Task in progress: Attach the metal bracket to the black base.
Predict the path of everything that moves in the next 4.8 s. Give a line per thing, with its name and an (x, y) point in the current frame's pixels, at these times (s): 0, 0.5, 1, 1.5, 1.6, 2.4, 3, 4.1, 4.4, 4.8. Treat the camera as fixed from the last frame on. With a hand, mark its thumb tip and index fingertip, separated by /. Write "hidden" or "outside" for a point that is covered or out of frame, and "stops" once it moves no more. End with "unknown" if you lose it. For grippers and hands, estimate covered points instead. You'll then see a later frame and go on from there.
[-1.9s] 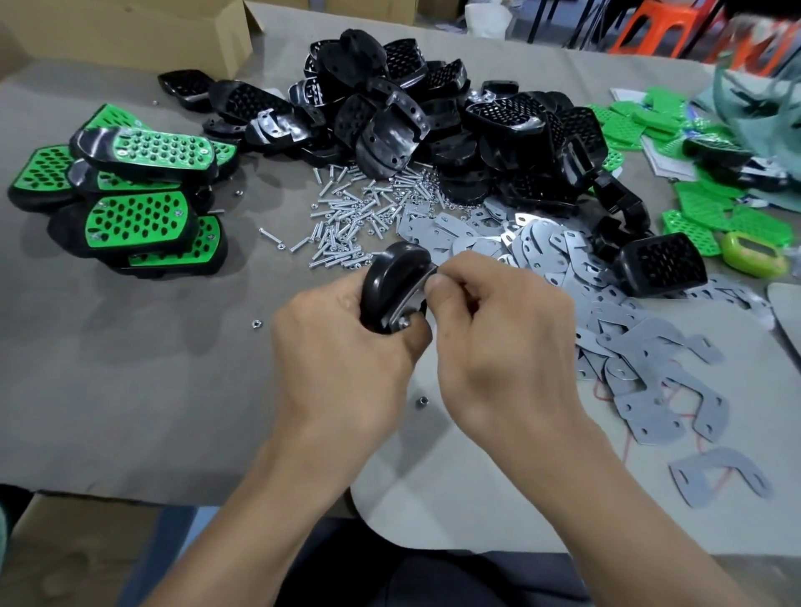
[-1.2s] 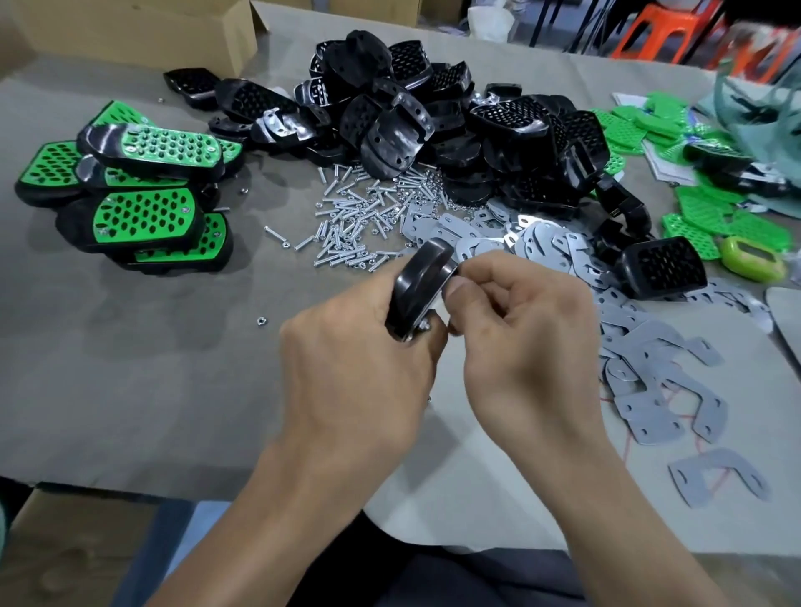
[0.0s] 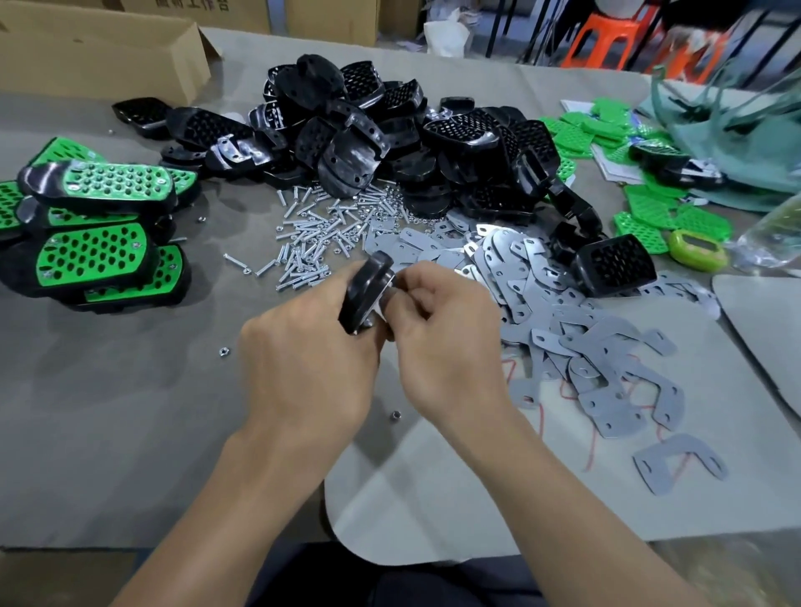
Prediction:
black base with green insert and metal bracket: (367, 293) (368, 298) (355, 289) (352, 278) (352, 276) (340, 274) (343, 300) (327, 296) (335, 294) (342, 299)
left hand: (381, 316)/(378, 305) (368, 328)/(374, 299) (368, 311)/(348, 325) (362, 300)/(352, 250) (357, 298)/(343, 250) (360, 295)/(346, 273) (364, 323)/(337, 274) (349, 331)/(321, 282) (359, 324)/(333, 280) (366, 324)/(339, 283)
right hand: (399, 295)/(395, 318) (399, 298)/(393, 319) (394, 283)/(394, 319) (384, 283)/(384, 289) (381, 276)/(380, 285) (356, 293)/(352, 306) (360, 314)/(356, 324) (356, 326)/(343, 321) (354, 310)/(352, 342) (367, 310)/(364, 336)

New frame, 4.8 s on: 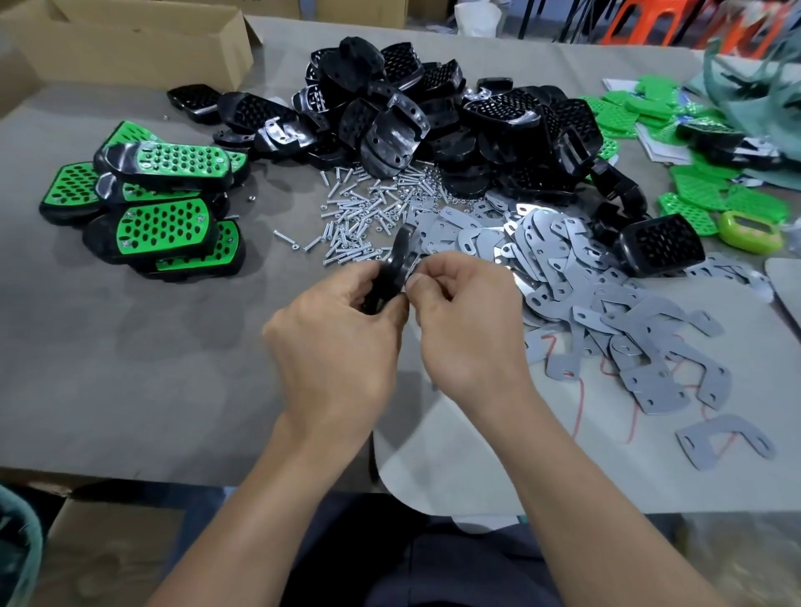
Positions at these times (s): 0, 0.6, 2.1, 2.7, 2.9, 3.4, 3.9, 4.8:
black base with green insert and metal bracket: (393, 268) (391, 270) (428, 263) (399, 252) (399, 249) (396, 273) (417, 270) (421, 269)
left hand: (414, 292)/(392, 251) (408, 296)/(387, 256) (419, 318)/(425, 282) (428, 298)/(411, 260) (414, 296)/(407, 255) (402, 298)/(382, 252) (434, 286)/(433, 242) (445, 286)/(449, 252)
right hand: (415, 280)/(412, 304) (410, 280)/(409, 308) (446, 252)/(430, 258) (414, 291)/(415, 292) (411, 283)/(413, 301) (410, 287)/(409, 310) (438, 280)/(428, 302) (440, 283)/(434, 305)

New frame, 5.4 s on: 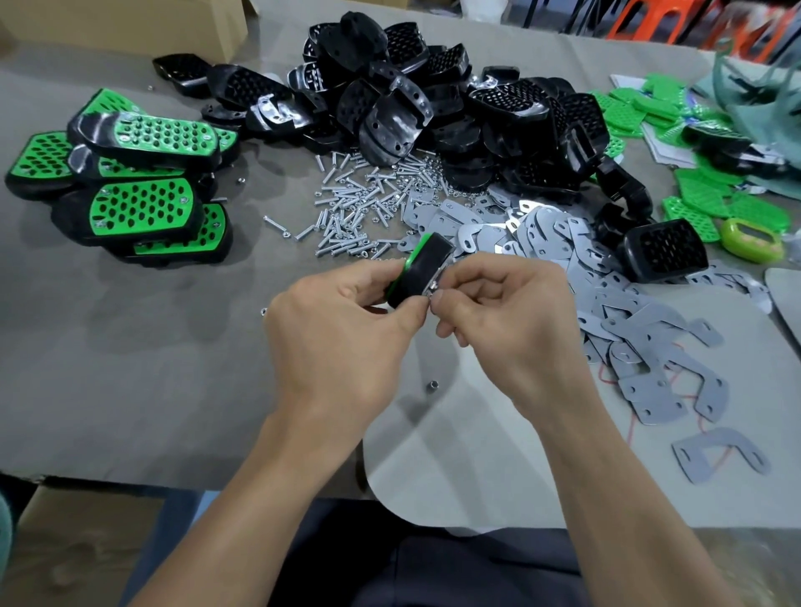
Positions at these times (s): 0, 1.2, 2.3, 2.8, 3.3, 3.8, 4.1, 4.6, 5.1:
black base with green insert and metal bracket: (419, 269) (437, 290) (435, 322) (429, 316) (431, 317) (420, 339) (421, 346) (437, 348) (436, 337)
left hand: (440, 295)/(441, 253) (438, 312)/(438, 260) (433, 299)/(446, 255) (419, 306)/(435, 264) (429, 298)/(440, 253) (424, 364)/(407, 309) (427, 351)/(422, 301) (452, 348)/(447, 321) (440, 344)/(441, 301)
right hand: (438, 296)/(436, 297) (451, 318)/(450, 318) (461, 328)/(447, 267) (455, 325)/(435, 264) (454, 316)/(450, 246) (447, 321)/(417, 299) (440, 333)/(419, 319) (444, 314)/(488, 333) (449, 308)/(458, 326)

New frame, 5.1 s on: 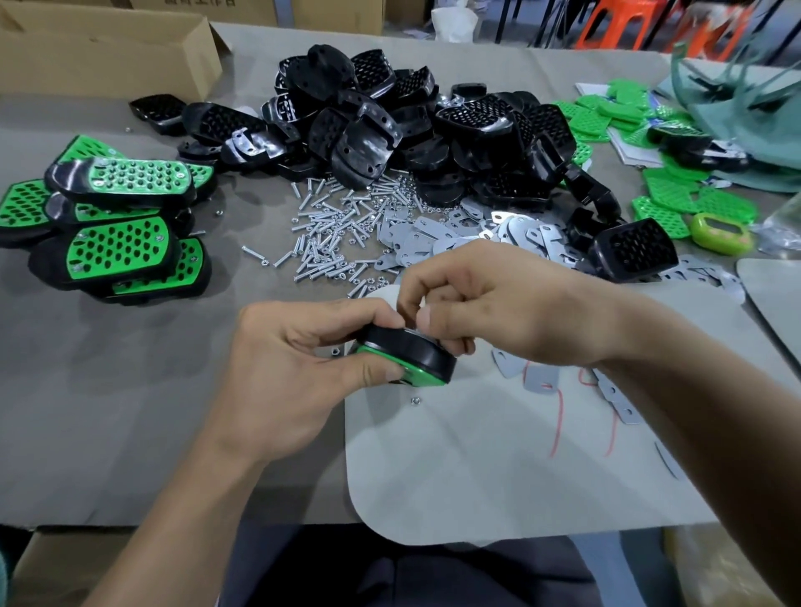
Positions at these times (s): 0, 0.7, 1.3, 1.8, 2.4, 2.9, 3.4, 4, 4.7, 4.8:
black base with green insert and metal bracket: (405, 355) (409, 347) (411, 354) (391, 341) (406, 365) (405, 378) (401, 377) (408, 361) stops
left hand: (409, 362)/(406, 321) (407, 356)/(410, 312) (414, 363)/(414, 318) (394, 359)/(388, 302) (401, 378)/(409, 327) (402, 393)/(409, 348) (397, 390)/(406, 345) (398, 379)/(413, 336) stops
right hand: (419, 325)/(427, 343) (423, 308)/(433, 332) (426, 313)/(452, 341) (457, 296)/(481, 342) (426, 349)/(416, 345) (419, 345)/(430, 364) (414, 354)/(420, 358) (424, 337)/(427, 349) (421, 350)/(414, 344) (425, 350)/(412, 344)

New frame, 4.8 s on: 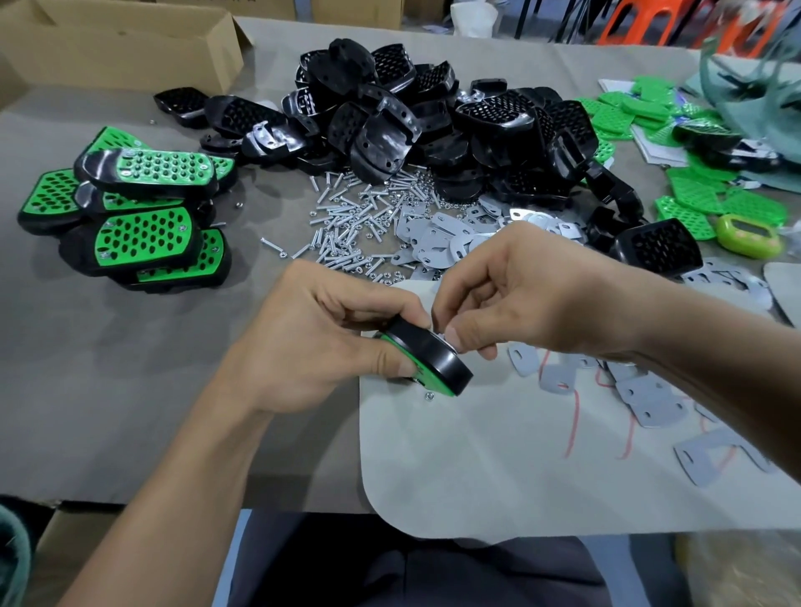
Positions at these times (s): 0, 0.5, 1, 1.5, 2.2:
black base with green insert and metal bracket: (424, 355) (428, 351) (435, 352) (392, 335) (397, 337)
left hand: (418, 373)/(428, 334) (423, 369)/(434, 327) (433, 370)/(444, 330) (391, 328)/(388, 277) (382, 385)/(393, 298)
right hand: (443, 345)/(430, 337) (449, 338)/(440, 341) (464, 330)/(462, 345) (422, 319)/(400, 300) (416, 296)/(405, 308)

